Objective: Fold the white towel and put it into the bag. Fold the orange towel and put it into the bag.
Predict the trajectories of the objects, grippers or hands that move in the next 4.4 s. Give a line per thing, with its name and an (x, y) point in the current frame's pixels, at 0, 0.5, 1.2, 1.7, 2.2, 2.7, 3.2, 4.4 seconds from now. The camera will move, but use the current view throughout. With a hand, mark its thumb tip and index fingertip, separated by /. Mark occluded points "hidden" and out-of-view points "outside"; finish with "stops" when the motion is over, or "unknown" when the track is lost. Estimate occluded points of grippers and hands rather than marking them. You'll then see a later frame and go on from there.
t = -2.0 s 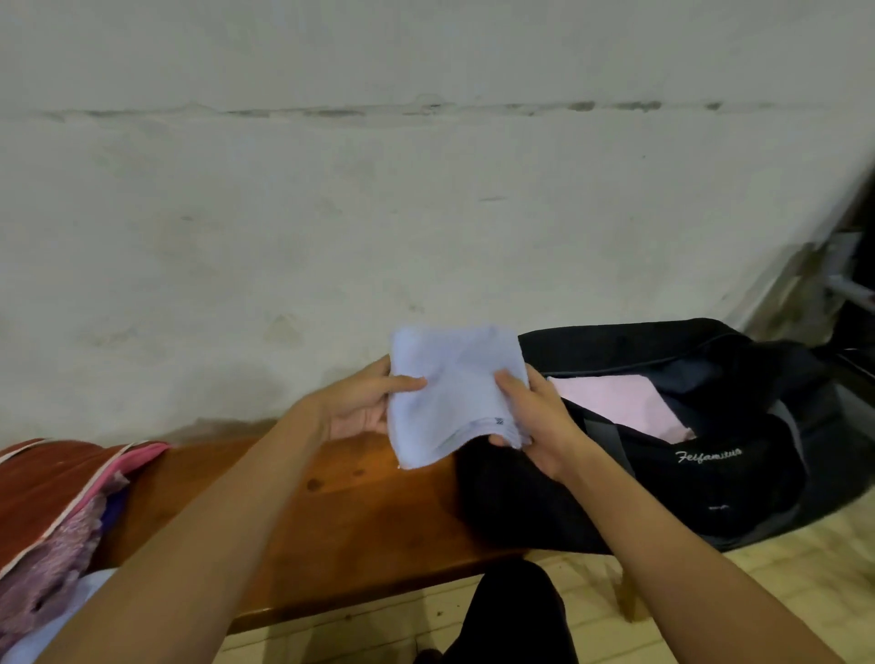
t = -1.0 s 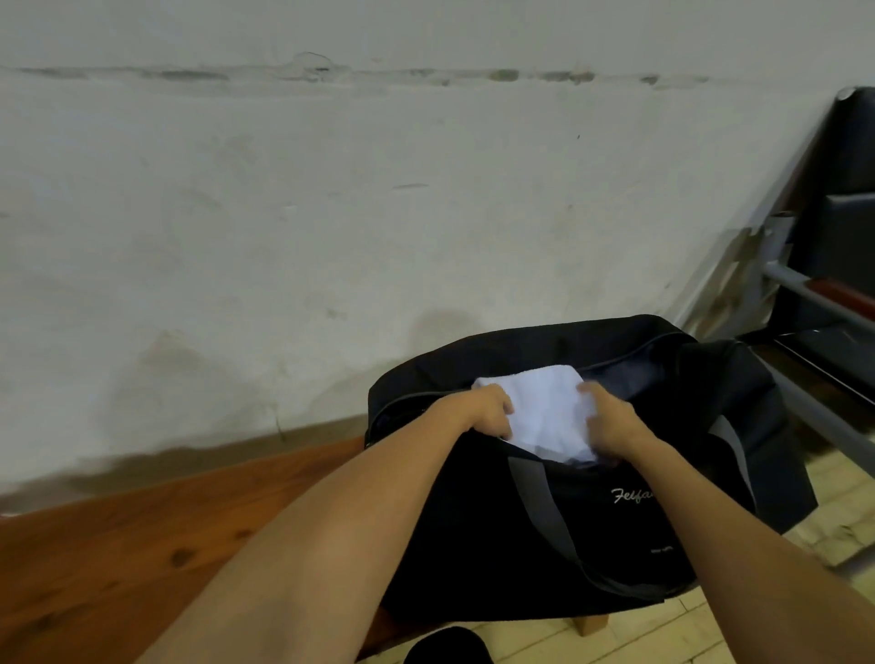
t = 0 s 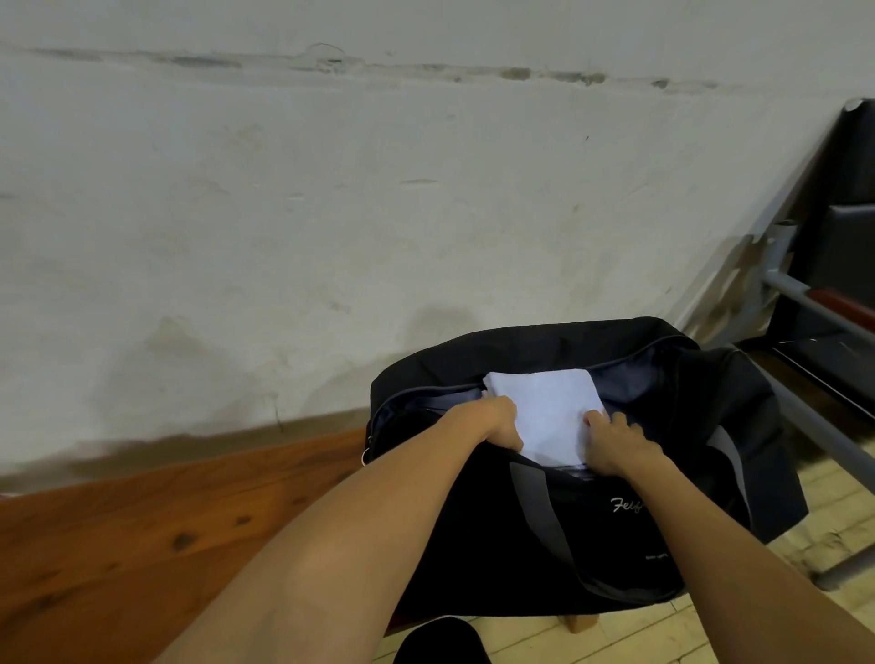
orange patterned towel: outside outside outside outside outside (4, 572) (147, 449) (154, 444)
left hand: (516, 441)/(505, 414) (454, 356)/(450, 376) outside outside outside outside outside outside
right hand: (593, 443)/(590, 425) (481, 354)/(485, 383) outside outside outside outside outside (131, 325)/(110, 368)

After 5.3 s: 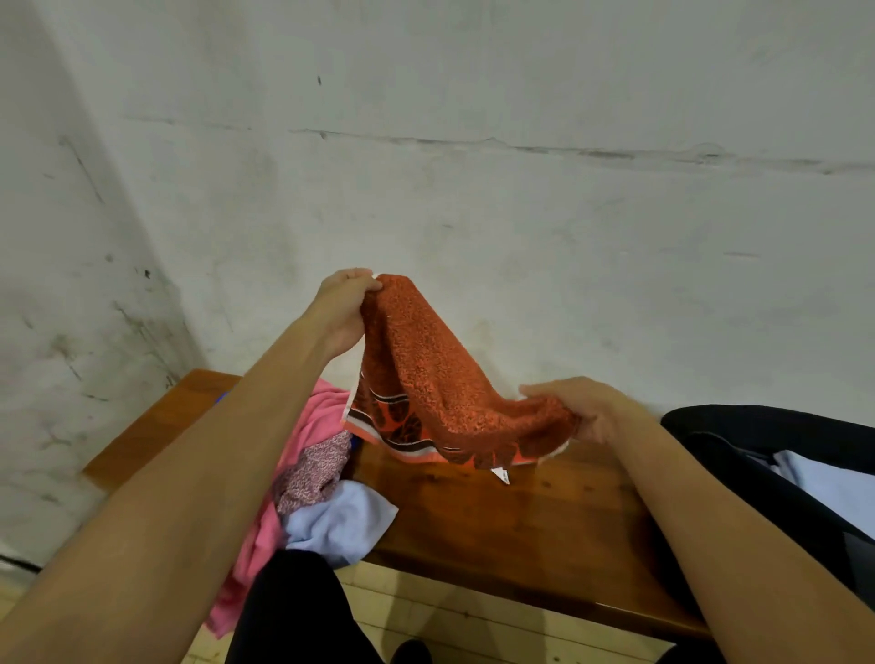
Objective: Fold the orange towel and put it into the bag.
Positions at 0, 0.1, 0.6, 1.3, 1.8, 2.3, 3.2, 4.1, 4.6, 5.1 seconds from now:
orange patterned towel: (437, 390) (436, 393) (464, 411) (495, 354) (485, 420) (499, 313) (493, 345) (479, 531) (479, 512) (490, 532)
left hand: (379, 290)/(376, 276) (372, 292)/(369, 274) (365, 315)/(385, 298) (380, 298)/(375, 279) (383, 350)/(393, 339) (392, 229)/(397, 216) (383, 268)/(394, 256) (382, 521)/(368, 523) (397, 482)/(404, 453) (408, 462)/(404, 447)
right hand: (515, 398)/(522, 409) (514, 415)/(530, 425) (549, 351)/(538, 358) (629, 321)/(632, 318) (590, 359)/(584, 350) (648, 267)/(634, 252) (611, 314)/(613, 317) (588, 556)/(602, 566) (575, 516)/(572, 489) (577, 499)/(582, 453)

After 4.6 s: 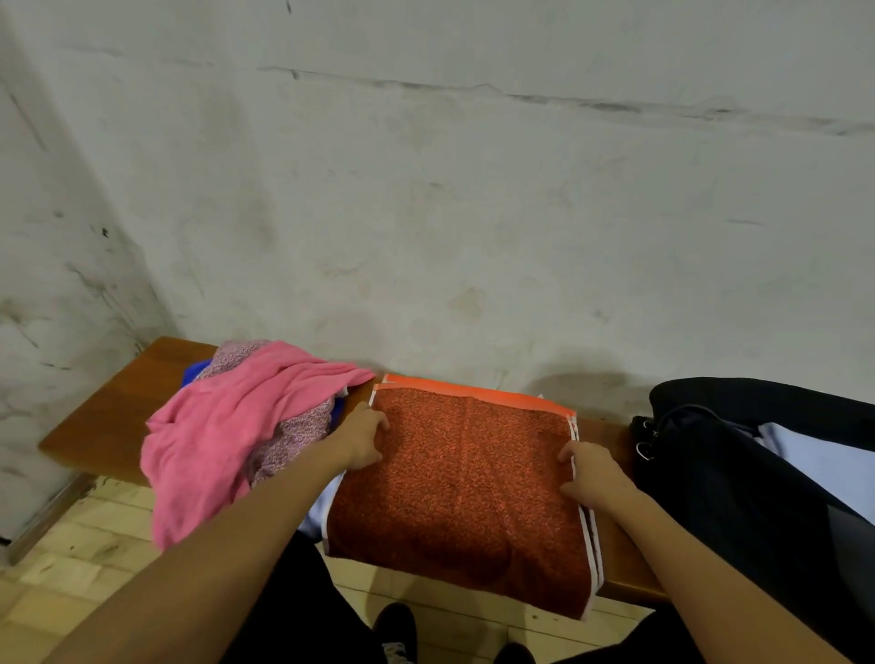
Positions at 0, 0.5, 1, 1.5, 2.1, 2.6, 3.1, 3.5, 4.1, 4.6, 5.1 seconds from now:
orange patterned towel: (465, 486) (476, 506) (477, 502) (480, 503) (477, 502) (480, 500) (473, 486) (474, 486) (490, 345) (481, 396) (474, 464)
left hand: (380, 456)/(387, 426) (391, 435)/(387, 420) (383, 418)/(381, 414) (383, 401)/(383, 402) (391, 412)/(396, 407) (392, 412)/(392, 415) (372, 379)/(371, 384) (369, 380)/(365, 384) (356, 249)/(367, 246) (351, 359)/(363, 358) (321, 490)/(331, 489)
right hand: (562, 489)/(559, 462) (564, 472)/(571, 426) (574, 435)/(574, 441) (581, 425)/(586, 432) (578, 442)/(578, 438) (590, 440)/(584, 437) (586, 412)/(594, 416) (591, 408)/(598, 404) (633, 255)/(627, 262) (611, 399)/(614, 397) unknown

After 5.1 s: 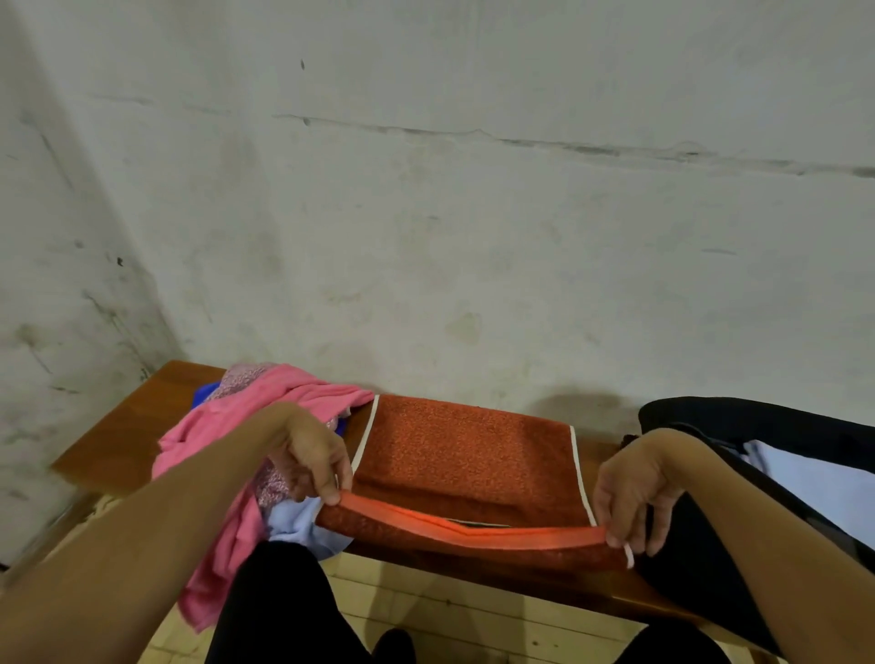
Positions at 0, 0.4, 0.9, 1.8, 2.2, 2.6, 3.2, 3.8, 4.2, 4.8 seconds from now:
orange patterned towel: (472, 479) (473, 475) (473, 461) (472, 460) (471, 456) (471, 454) (479, 399) (477, 452) (478, 457) (478, 459)
left hand: (326, 504)/(336, 504) (358, 429)/(364, 434) (372, 399)/(379, 400) (384, 397)/(388, 401) (384, 393)/(387, 398) (385, 395)/(390, 398) (387, 351)/(393, 348) (359, 483)/(371, 480) (375, 497)/(380, 488) (353, 487)/(366, 490)

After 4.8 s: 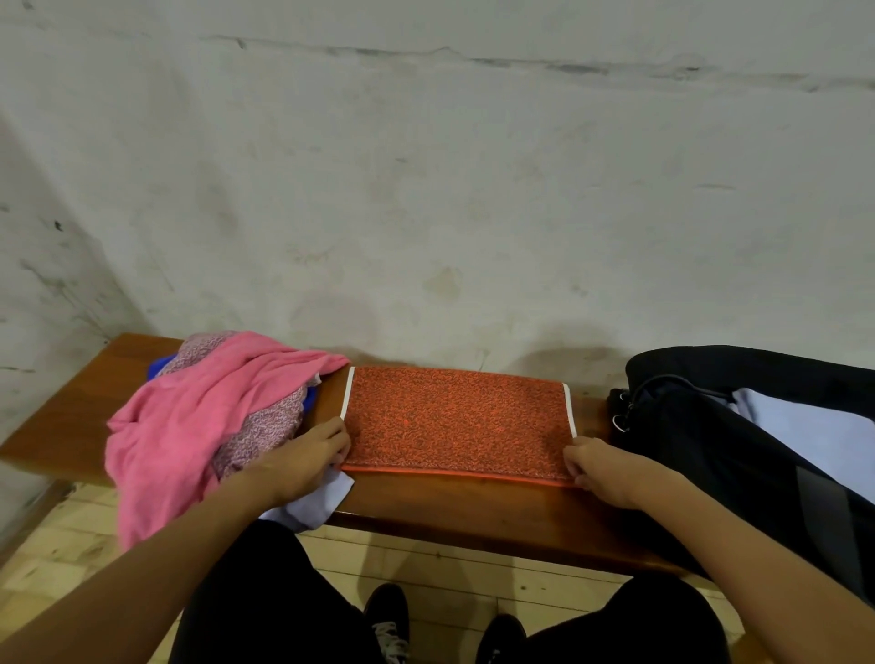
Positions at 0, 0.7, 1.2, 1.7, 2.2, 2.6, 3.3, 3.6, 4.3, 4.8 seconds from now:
orange patterned towel: (457, 423) (459, 422) (459, 422) (460, 425) (461, 421) (460, 421) (452, 424) (451, 424) (468, 422) (433, 426)
left hand: (325, 459)/(339, 461) (430, 416)/(432, 386) (458, 421)/(445, 376) (431, 414)/(417, 369) (466, 406)/(462, 369) (459, 410)/(451, 374) (394, 402)/(379, 365) (382, 397)/(356, 370) (391, 394)/(381, 391) (384, 373)/(380, 372)
right hand: (578, 475)/(578, 478) (493, 411)/(495, 382) (471, 418)/(483, 380) (510, 421)/(532, 384) (473, 406)/(481, 373) (470, 410)/(482, 376) (508, 410)/(525, 379) (507, 409)/(526, 379) (388, 468)/(419, 399) (328, 442)/(361, 389)

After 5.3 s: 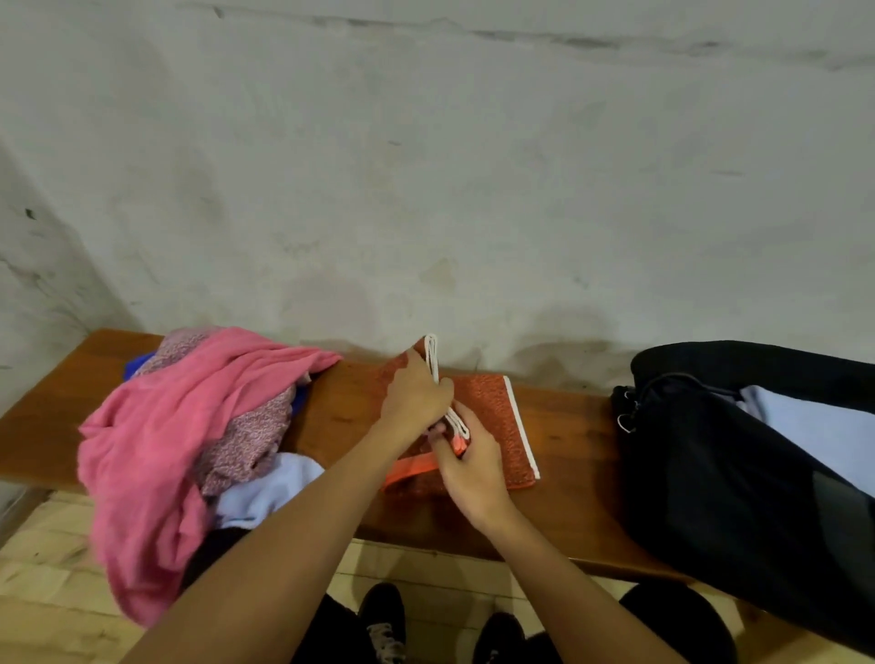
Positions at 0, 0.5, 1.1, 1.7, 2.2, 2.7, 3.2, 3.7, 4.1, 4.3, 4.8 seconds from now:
left hand: (444, 380)/(423, 361) (459, 394)/(447, 360) (483, 416)/(461, 372) (496, 421)/(478, 375) (489, 419)/(482, 380) (476, 412)/(462, 375) (461, 398)/(444, 367) (442, 383)/(429, 405) (439, 372)/(393, 379) (440, 384)/(394, 387) (433, 383)/(423, 379)
right hand: (433, 432)/(433, 403) (503, 432)/(487, 446) (531, 440)/(527, 424) (526, 449)/(528, 416) (490, 428)/(493, 383) (487, 420)/(502, 385) (486, 419)/(501, 384) (485, 422)/(492, 383) stops

